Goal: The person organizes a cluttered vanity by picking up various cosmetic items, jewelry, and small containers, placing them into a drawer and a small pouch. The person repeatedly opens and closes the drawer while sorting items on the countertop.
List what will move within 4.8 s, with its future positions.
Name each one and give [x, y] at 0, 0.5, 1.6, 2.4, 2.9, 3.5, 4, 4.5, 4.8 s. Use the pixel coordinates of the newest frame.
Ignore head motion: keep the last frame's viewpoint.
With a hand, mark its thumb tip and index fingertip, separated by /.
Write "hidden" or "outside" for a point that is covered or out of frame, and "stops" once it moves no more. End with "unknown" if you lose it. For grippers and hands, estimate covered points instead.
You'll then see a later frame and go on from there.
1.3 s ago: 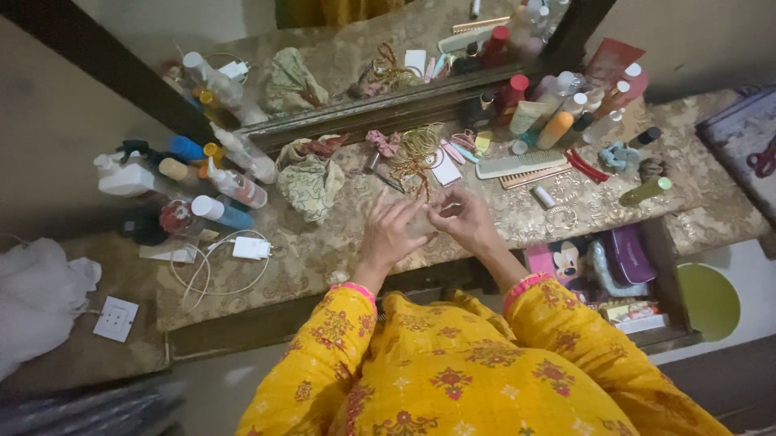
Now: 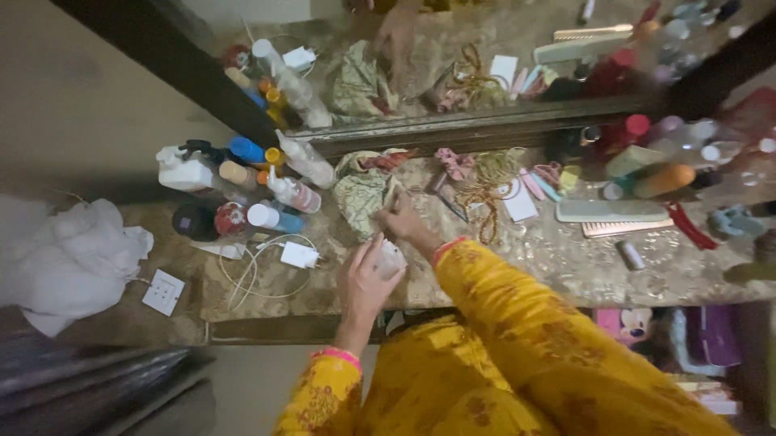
small clear plastic pouch: [388, 258] [386, 229] [388, 204] [409, 191] [415, 188] [429, 195] [388, 199] [378, 222] [381, 226]
pale green patterned cloth: [365, 194] [342, 195] stops
left hand: [401, 269]/[380, 235] [401, 243]/[381, 209] [402, 217]/[383, 187] [411, 197]/[408, 164] [434, 192]/[411, 162] [446, 203]/[423, 172] [409, 205]/[375, 181] [400, 229]/[374, 205] [401, 235]/[377, 209]
right hand: [386, 211]/[396, 190] [437, 188]/[433, 173] [414, 181]/[413, 174] [418, 185]/[419, 177] [424, 177]/[422, 171] [444, 183]/[441, 170] [454, 187]/[454, 176] [413, 188]/[417, 187] [403, 211]/[408, 206]

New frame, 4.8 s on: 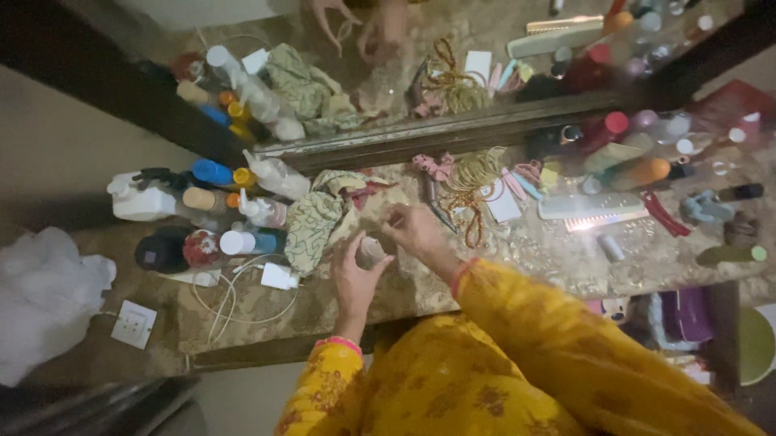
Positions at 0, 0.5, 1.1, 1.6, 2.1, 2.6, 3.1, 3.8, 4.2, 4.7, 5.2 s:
small clear plastic pouch: [370, 251] [421, 280] [502, 321] [518, 316] [551, 336] [562, 377] outside outside outside outside outside
left hand: [392, 258]/[363, 232] [438, 287]/[420, 255] [513, 326]/[483, 294] [546, 328]/[509, 290] [531, 337]/[534, 322] [547, 361]/[555, 343] [687, 424]/[687, 414] outside outside outside outside
right hand: [391, 228]/[395, 221] [430, 280]/[431, 269] [517, 317]/[512, 302] [533, 352]/[540, 303] [572, 350]/[549, 342] [594, 390]/[579, 376] outside/[704, 432] outside outside outside outside

